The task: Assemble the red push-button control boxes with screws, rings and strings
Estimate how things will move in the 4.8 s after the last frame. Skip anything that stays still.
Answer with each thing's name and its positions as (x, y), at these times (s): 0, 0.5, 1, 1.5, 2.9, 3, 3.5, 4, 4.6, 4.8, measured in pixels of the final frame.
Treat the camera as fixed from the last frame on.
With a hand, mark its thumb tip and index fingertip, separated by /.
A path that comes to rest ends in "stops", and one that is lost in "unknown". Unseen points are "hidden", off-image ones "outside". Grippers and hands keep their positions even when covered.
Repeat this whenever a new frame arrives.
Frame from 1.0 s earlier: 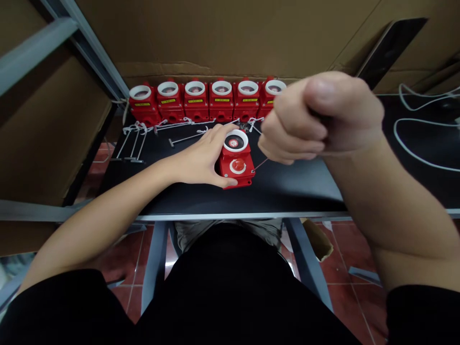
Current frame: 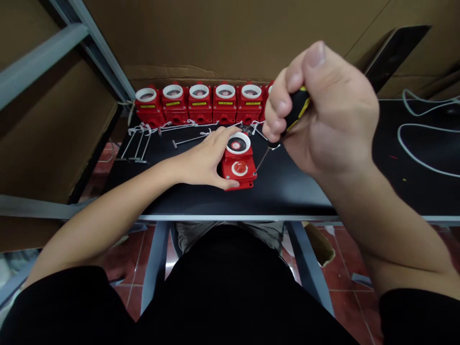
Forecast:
black and yellow screwdriver: (289, 117) (306, 129) (306, 127) (293, 130) (296, 112) (296, 111) (287, 125) (286, 116) (276, 113) (286, 115)

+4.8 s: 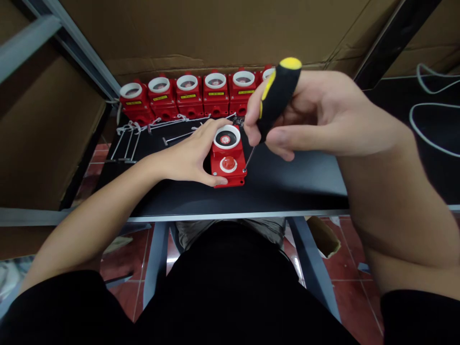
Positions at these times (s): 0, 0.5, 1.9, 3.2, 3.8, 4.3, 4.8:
black and yellow screwdriver: (272, 103) (267, 106) (296, 89) (368, 60) (364, 104) (358, 99) (366, 53)
right hand: (250, 154)/(253, 130) (248, 157)/(247, 131) (267, 139)/(258, 125) (339, 93)/(359, 94) (342, 113)/(362, 122) (340, 112)/(361, 114) outside/(355, 27)

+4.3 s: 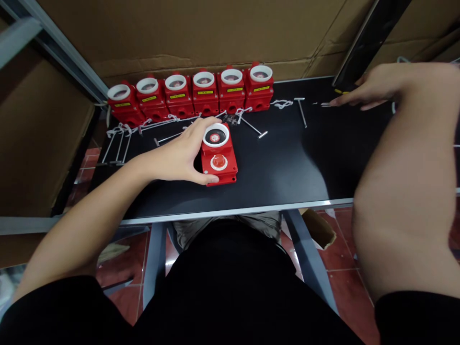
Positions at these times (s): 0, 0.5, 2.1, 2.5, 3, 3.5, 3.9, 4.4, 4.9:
red push-button control box: (218, 155) (220, 155) hidden (226, 151) (227, 152) (228, 162) (223, 151) (219, 151) (221, 148)
black and yellow screwdriver: (344, 93) (347, 48) (233, 111) (224, 109) (228, 109) (223, 120) (242, 97) (258, 99) (270, 101)
right hand: (327, 106)/(346, 108) outside/(334, 23) (206, 156)/(214, 132) (198, 154)/(209, 136) (206, 154)/(215, 133) (208, 167)/(208, 147) (219, 138)/(225, 129) (211, 95)/(253, 117) (232, 113)/(279, 116)

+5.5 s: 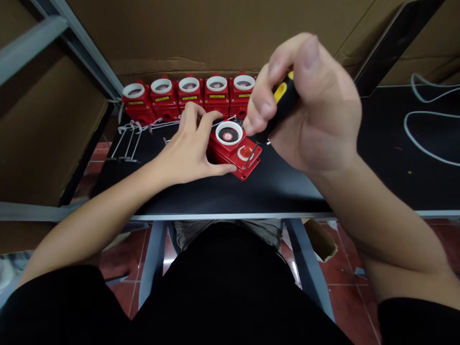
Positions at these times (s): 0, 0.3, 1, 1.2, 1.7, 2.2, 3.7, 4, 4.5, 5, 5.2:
red push-button control box: (236, 149) (238, 149) (241, 152) (241, 152) (241, 151) (241, 154) (243, 159) stops
black and yellow screwdriver: (277, 107) (284, 113) (260, 112) (268, 103) (267, 103) (248, 112) (245, 110) (254, 105) (258, 113) (246, 114) (242, 122)
left hand: (231, 176)/(224, 119) (242, 181)/(231, 120) (235, 181)/(243, 121) (236, 182)/(243, 121) (238, 187)/(241, 130) (241, 188)/(246, 130) (230, 189)/(247, 129) (230, 188)/(243, 143) stops

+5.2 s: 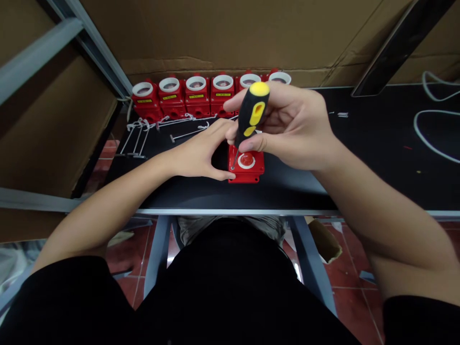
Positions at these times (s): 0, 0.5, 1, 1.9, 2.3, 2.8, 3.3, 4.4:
black and yellow screwdriver: (249, 117) (262, 100) (263, 106) (258, 100) (262, 104) (244, 101) (270, 105) (267, 102)
left hand: (234, 185)/(249, 139) (236, 186)/(247, 142) (233, 183)/(248, 137) (234, 186)/(243, 144) (233, 184)/(247, 132) (234, 188)/(253, 129) (234, 184)/(246, 139) (232, 185)/(251, 132)
right hand: (230, 155)/(230, 121) (243, 137)/(232, 123) (222, 158)/(231, 123) (230, 140)/(235, 136) (223, 155)/(231, 119) (233, 143)/(229, 126) (239, 135)/(236, 139) (226, 153)/(232, 144)

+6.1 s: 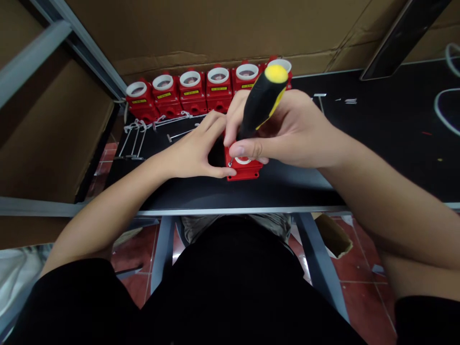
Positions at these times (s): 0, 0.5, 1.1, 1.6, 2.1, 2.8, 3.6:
red push-button control box: (243, 153) (243, 153) (243, 149) (239, 149) (237, 144) stops
black and yellow screwdriver: (259, 105) (247, 89) (282, 58) (237, 158) (230, 167) (239, 155) (377, 70)
left hand: (236, 180)/(242, 131) (237, 180)/(245, 125) (235, 182)/(244, 128) (235, 179)/(241, 129) (231, 172)/(238, 126) stops
right hand: (222, 159)/(230, 147) (229, 141)/(224, 129) (250, 112)/(249, 125) (235, 162)/(244, 163) (237, 163)/(236, 160) (244, 155)/(236, 153) (358, 90)/(355, 95)

